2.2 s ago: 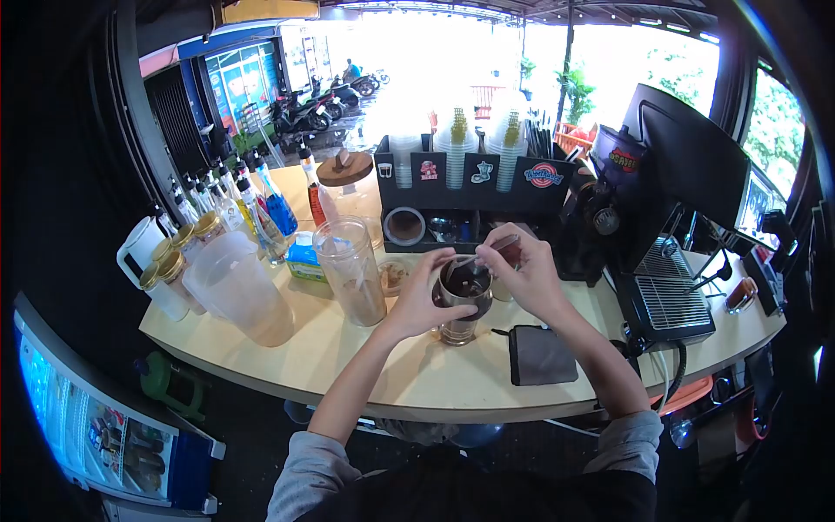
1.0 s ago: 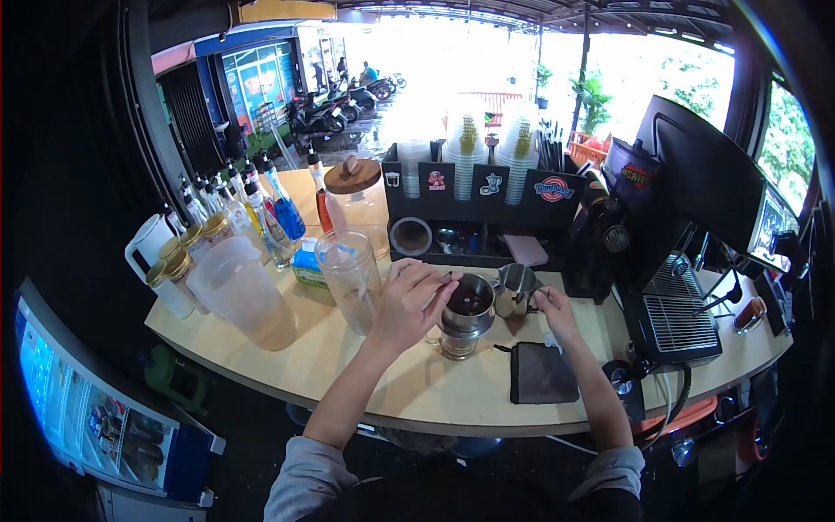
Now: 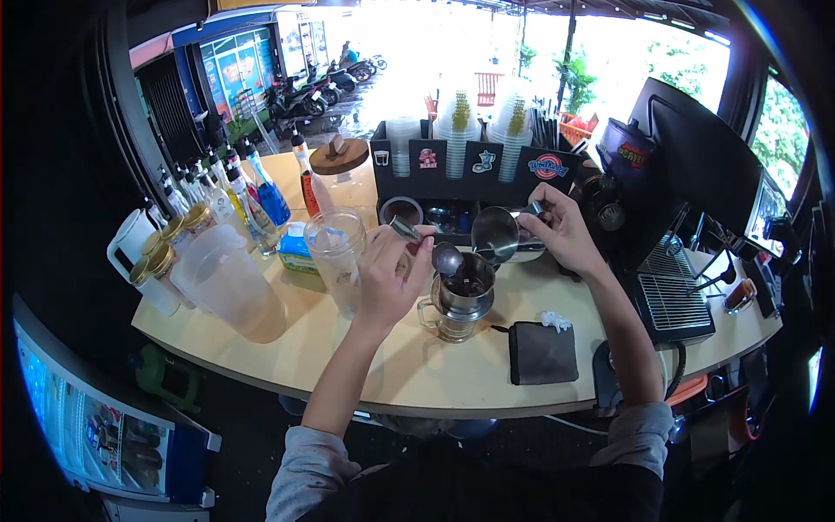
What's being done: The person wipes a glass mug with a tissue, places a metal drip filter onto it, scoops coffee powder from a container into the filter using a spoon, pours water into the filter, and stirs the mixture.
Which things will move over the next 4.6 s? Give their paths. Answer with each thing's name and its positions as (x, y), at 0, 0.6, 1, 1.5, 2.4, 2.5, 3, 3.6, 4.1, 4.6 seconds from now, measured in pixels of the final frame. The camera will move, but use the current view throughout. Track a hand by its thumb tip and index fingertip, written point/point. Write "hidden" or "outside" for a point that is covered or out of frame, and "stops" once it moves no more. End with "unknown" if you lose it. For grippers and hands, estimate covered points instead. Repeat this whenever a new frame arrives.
metal spoon: (425, 241) (428, 243) (432, 244) (430, 246) (436, 249) (436, 249) (442, 249) (442, 250) (461, 266) (468, 274)
stainless steel pitcher: (508, 234) (490, 228) (492, 230) (493, 232) (504, 226) (506, 226) (492, 234) (508, 245) (527, 255) (511, 272)
left hand: (426, 243)/(426, 234) (431, 243)/(431, 234) (434, 244)/(434, 235) (428, 244)/(428, 237) (437, 249)/(431, 249) (437, 249)/(433, 248) (443, 253)/(443, 247) (442, 254)/(438, 251) (455, 268)/(461, 252) (463, 273)/(459, 267)
right hand: (520, 216)/(533, 214) (500, 216)/(511, 209) (497, 219)/(510, 213) (503, 217)/(514, 209) (511, 212)/(524, 203) (513, 212)/(528, 205) (502, 221)/(514, 211) (516, 233)/(530, 227) (544, 236)/(552, 243) (533, 261)/(535, 266)

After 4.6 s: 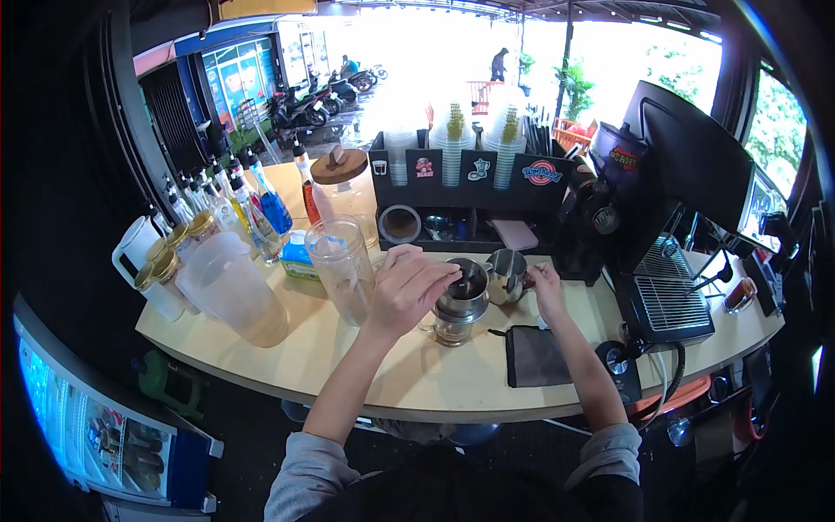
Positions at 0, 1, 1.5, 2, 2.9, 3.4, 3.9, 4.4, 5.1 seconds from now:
metal drip coffee filter: (463, 288) (460, 288) (459, 286) (460, 287) (460, 286) (460, 277) stops
metal spoon: (461, 277) (472, 284) (471, 284) (475, 289) (488, 283) (492, 271) (488, 263) (493, 262) (498, 256)
left hand: (455, 276)/(451, 270) (481, 316)/(461, 268) (481, 313)/(459, 268) (478, 314)/(457, 269) (480, 309)/(459, 266) (482, 304)/(461, 255) (477, 298)/(459, 240) (471, 297)/(457, 238) (462, 308)/(463, 243)
right hand: (529, 266)/(531, 270) (483, 293)/(481, 283) (483, 296)/(478, 284) (484, 300)/(478, 289) (492, 288)/(486, 279) (498, 284)/(495, 276) (495, 290)/(491, 281) (514, 278)/(502, 274) (532, 234)/(518, 239)

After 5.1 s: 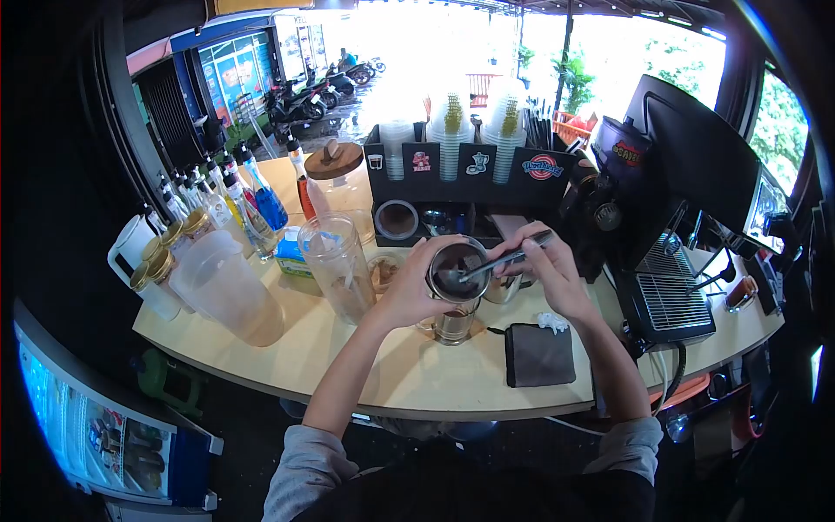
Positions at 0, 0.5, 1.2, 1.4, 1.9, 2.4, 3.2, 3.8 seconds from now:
metal spoon: (498, 260) (484, 241) (492, 245) (487, 247) (494, 250) (581, 272) (485, 335) (481, 336)
left hand: (460, 308)/(461, 240) (461, 307)/(463, 242) (462, 307)/(466, 243) (462, 307)/(464, 242) (461, 305)/(460, 244) (464, 293)/(442, 237) stops
right hand: (534, 233)/(518, 238) (495, 216)/(484, 228) (496, 213)/(488, 227) (492, 214)/(484, 228) (505, 214)/(493, 226) (595, 255)/(584, 253) (479, 352)/(482, 334) (525, 275)/(525, 277)

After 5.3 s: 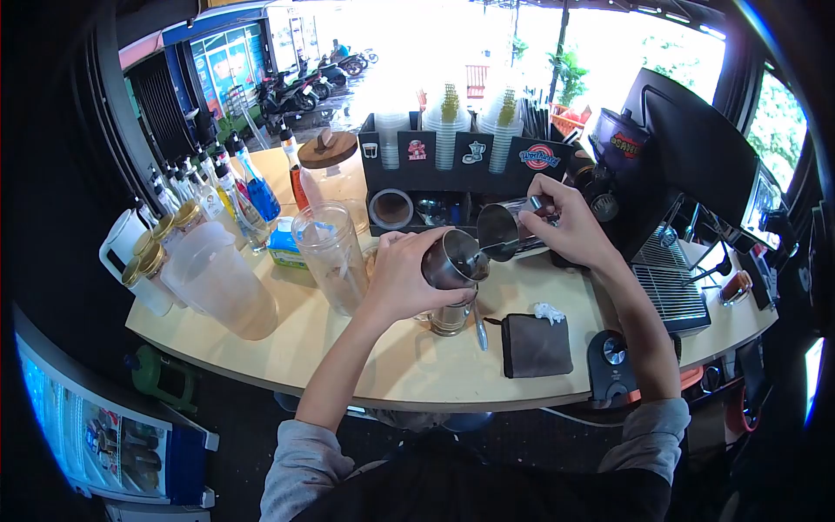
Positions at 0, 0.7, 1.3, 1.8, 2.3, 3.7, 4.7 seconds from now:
stainless steel pitcher: (510, 228) (505, 231) (504, 233) (493, 235) (474, 226) (487, 221) (508, 271)
right hand: (522, 215)/(535, 210) (515, 219)/(527, 213) (513, 221)/(526, 213) (506, 220)/(519, 211) (481, 216)/(497, 202) (495, 210)/(512, 199) (530, 254)/(536, 261)

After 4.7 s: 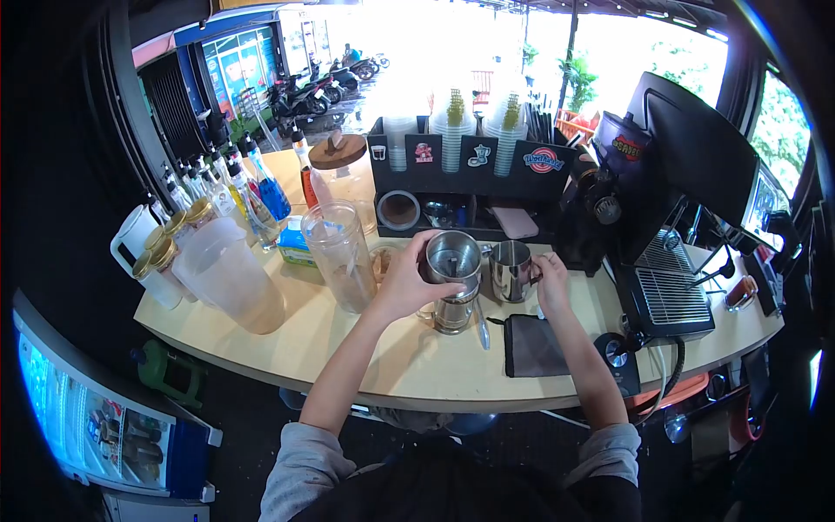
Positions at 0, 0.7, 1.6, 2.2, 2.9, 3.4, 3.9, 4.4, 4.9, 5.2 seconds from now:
tall clear powder jar: (341, 257) (341, 257) (349, 258) (371, 281) (374, 272) (372, 270) (372, 268) (369, 267) stops
left hand: (463, 289)/(444, 234) (466, 300)/(449, 232) (359, 299)/(327, 250) (363, 319)/(337, 266) (365, 317)/(337, 263) (365, 315)/(338, 260) stops
right hand: (533, 256)/(538, 262) (529, 268)/(532, 272) (322, 260)/(319, 248) (352, 302)/(353, 296) (351, 309)/(347, 292) (361, 286)/(360, 283) (355, 286)/(363, 287) (347, 285)/(346, 280) (346, 275)/(341, 264) (351, 271)/(345, 262)

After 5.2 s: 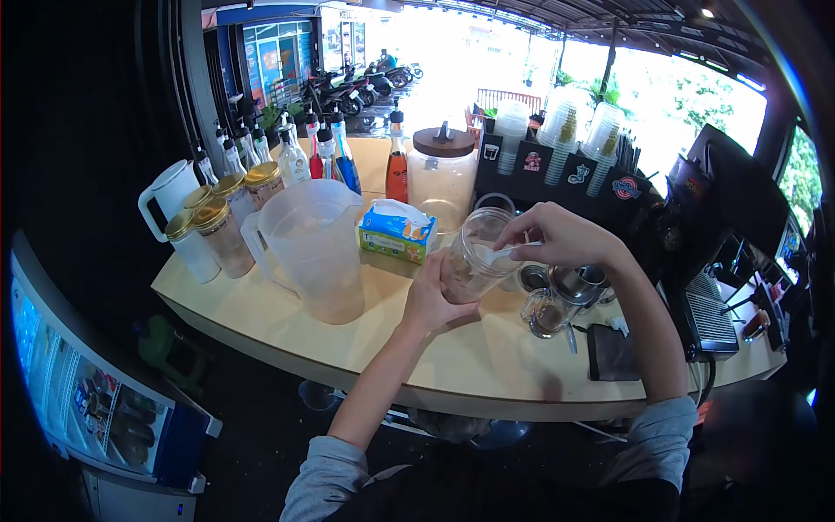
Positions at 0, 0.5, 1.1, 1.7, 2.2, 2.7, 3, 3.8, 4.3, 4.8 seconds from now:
tall clear powder jar: (478, 258) (479, 257) (480, 258) (470, 257) (458, 258) stops
white plastic scoop: (493, 253) (500, 256) (498, 252) (494, 230) (597, 234) (620, 256) (622, 254) (621, 254) (609, 262) (610, 261)
right hand: (516, 258)/(502, 249) (513, 253)/(497, 246) (516, 253)/(503, 245) (525, 229)/(510, 223) (622, 249)/(610, 242) (634, 271)/(631, 256) (637, 269)/(634, 254) (637, 271)/(635, 258) (625, 280)/(621, 264) (629, 276)/(623, 261)

